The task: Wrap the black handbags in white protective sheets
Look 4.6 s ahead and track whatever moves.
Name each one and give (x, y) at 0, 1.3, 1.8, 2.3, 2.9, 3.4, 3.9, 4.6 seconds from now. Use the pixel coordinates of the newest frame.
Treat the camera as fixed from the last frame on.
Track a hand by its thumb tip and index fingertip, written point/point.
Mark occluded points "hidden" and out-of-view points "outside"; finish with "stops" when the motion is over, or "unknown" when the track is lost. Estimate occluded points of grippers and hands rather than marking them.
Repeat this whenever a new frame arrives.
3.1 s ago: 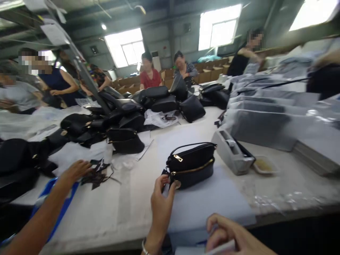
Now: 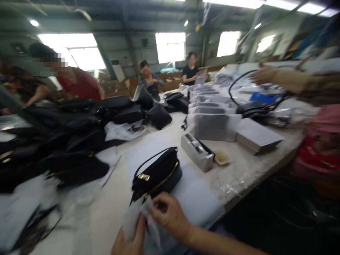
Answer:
small white wrapping sheet: (140, 221) (147, 220) (141, 218) (145, 217) (144, 221) (145, 218) stops
right hand: (149, 211)/(150, 209) (146, 206)/(149, 213) (141, 210)/(152, 219) (142, 212)/(149, 222) (144, 211)/(152, 224) (147, 208)/(156, 220) (165, 194)/(166, 201) (210, 150)/(210, 150)

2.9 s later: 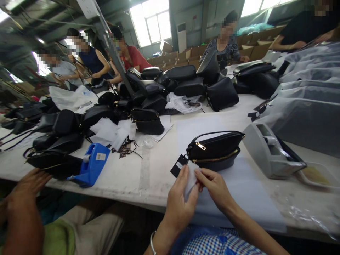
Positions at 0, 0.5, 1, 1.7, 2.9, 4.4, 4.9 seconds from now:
left hand: (193, 188)/(188, 168) (196, 180)/(186, 162) (194, 178)/(185, 162) (194, 176)/(184, 162) (195, 178)/(186, 162) (197, 185)/(189, 162) (200, 182)/(184, 159)
right hand: (195, 171)/(197, 183) (196, 170)/(200, 183) (216, 169)/(214, 176) (307, 156)/(304, 155) (206, 181)/(205, 188) (198, 177)/(195, 182) (193, 174)/(189, 178)

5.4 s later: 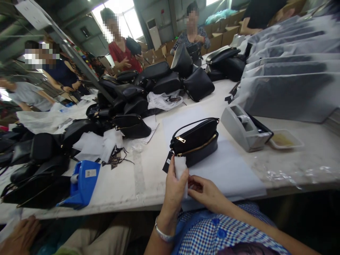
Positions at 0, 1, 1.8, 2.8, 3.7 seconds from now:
left hand: (187, 168)/(175, 155) (182, 185)/(179, 175) (183, 185)/(178, 178) (184, 185)/(181, 179) (183, 189)/(184, 186)
right hand: (188, 191)/(185, 187) (185, 189)/(187, 194) (264, 126)/(263, 125) (188, 186)/(190, 194) (188, 186)/(183, 187)

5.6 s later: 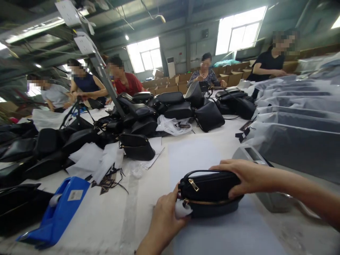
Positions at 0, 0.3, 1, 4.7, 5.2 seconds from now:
black handbag with gold zippers: (210, 194) (210, 189) (203, 184) hidden (205, 187)
small white wrapping sheet: (182, 208) (162, 199) stops
large white protective sheet: (210, 202) (210, 202) (210, 202) (202, 169) (200, 164)
left hand: (185, 217)/(182, 192) (176, 229)/(179, 187) (186, 195)/(185, 177) unknown
right hand: (231, 193)/(210, 170) (229, 183)/(214, 171) (256, 197)/(243, 183) (199, 137)/(198, 138) (210, 142)/(208, 139)

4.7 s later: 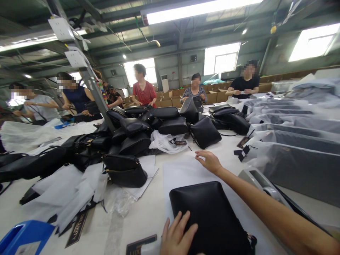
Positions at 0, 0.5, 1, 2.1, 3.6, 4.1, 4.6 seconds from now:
large white protective sheet: (205, 198) (203, 195) (198, 194) outside (210, 225) (207, 220) (206, 220)
right hand: (197, 157)/(197, 158) (212, 166)/(209, 163) (227, 205)/(209, 203) outside (227, 214)/(218, 212) (215, 205)/(215, 204) (212, 200)/(214, 199)

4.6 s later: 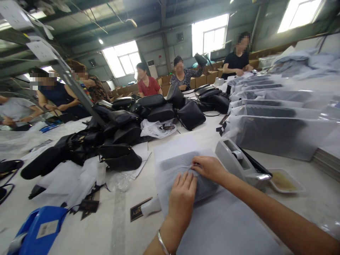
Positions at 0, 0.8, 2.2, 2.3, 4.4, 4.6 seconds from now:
row of white-wrapped handbags: (276, 117) (276, 117) (276, 117) (276, 117) (265, 95) (264, 93)
right hand: (193, 166)/(194, 165) (252, 165)/(249, 166) (197, 163)/(182, 153) (196, 163)/(181, 151) (250, 118)/(255, 123) unknown

